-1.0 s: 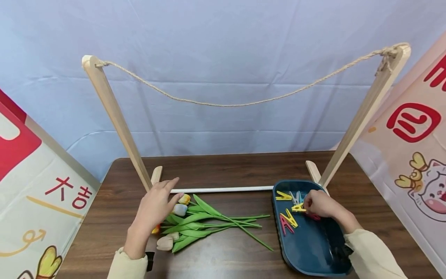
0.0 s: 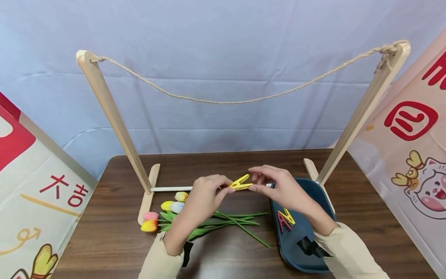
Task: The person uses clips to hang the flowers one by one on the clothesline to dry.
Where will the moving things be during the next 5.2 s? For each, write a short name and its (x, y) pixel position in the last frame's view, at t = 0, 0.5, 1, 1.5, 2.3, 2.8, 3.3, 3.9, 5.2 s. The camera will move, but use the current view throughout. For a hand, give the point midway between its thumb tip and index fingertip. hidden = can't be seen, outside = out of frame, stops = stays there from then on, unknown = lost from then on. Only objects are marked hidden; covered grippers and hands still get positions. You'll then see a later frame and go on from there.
yellow clothespin: (240, 184) (245, 182) (268, 182) (270, 181) (277, 169) (230, 152) (187, 108) (184, 91) (172, 100)
yellow-orange tulip: (223, 216) (223, 216) (223, 216) (222, 216) (194, 155) (173, 133) (169, 130) stops
left hand: (240, 189) (239, 188) (225, 207) (226, 209) (197, 161) (180, 142) (177, 140) (175, 140) (175, 144)
right hand: (255, 182) (261, 179) (280, 181) (284, 180) (290, 169) (242, 151) (202, 107) (198, 88) (227, 117)

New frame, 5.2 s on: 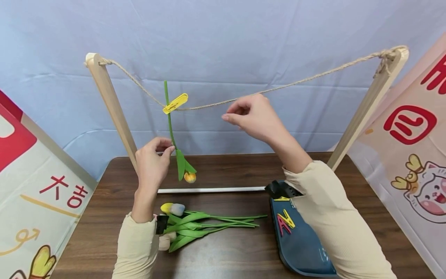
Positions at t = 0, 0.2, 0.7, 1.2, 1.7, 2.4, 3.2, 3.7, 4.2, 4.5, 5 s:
yellow clothespin: (282, 199) (282, 199) (282, 199) (282, 199) (281, 200) (267, 186) (243, 193) (236, 187) (246, 185) (255, 191) (261, 189)
left hand: (178, 145) (177, 146) (181, 149) (185, 153) (196, 161) (225, 182) (241, 197) (235, 193) (219, 204) (215, 209) (215, 206)
right hand: (230, 118) (249, 137) (285, 177) (284, 193) (286, 195) (279, 183) (253, 189) (250, 186) (260, 185) (268, 190) (275, 188)

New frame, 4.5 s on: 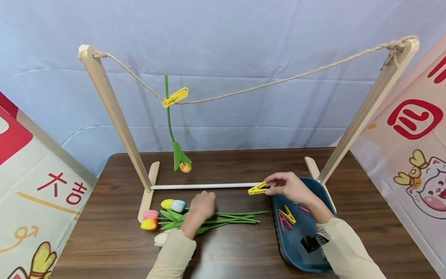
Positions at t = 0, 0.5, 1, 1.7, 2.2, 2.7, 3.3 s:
yellow clothespin: (258, 188) (264, 187) (280, 168) (274, 170) (246, 148) (209, 104) (207, 96)
pale blue tulip: (218, 214) (218, 211) (211, 188) (201, 134) (196, 130) stops
left hand: (216, 206) (216, 203) (204, 188) (203, 148) (200, 144) stops
right hand: (270, 187) (277, 185) (293, 168) (288, 168) (259, 146) (223, 102) (221, 89)

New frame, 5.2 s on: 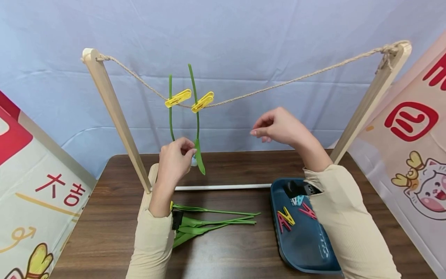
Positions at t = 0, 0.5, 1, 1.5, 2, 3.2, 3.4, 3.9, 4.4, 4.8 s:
yellow clothespin: (286, 216) (286, 216) (286, 216) (286, 216) (290, 215) (244, 181) (241, 178) (240, 180) (255, 181) (264, 180)
left hand: (200, 148) (200, 150) (199, 152) (199, 153) (199, 156) (245, 186) (241, 185) (239, 187) (213, 208) (207, 215)
right hand: (257, 133) (287, 180) (291, 205) (290, 209) (294, 207) (256, 175) (255, 174) (255, 178) (270, 179) (279, 179)

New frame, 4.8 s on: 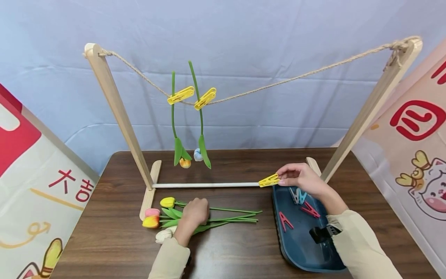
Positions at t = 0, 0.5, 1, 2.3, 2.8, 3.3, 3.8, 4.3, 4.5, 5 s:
yellow clothespin: (269, 181) (274, 181) (275, 181) (262, 162) (238, 121) (231, 95) (228, 95) (223, 100) stops
red-orange tulip: (199, 220) (198, 214) (200, 190) (215, 141) (215, 135) (215, 134) (213, 134) stops
left hand: (209, 215) (204, 210) (203, 189) (220, 146) (221, 141) stops
right hand: (282, 179) (288, 180) (288, 180) (275, 161) (253, 120) (245, 93) (241, 90) (236, 93) (235, 94) (243, 96)

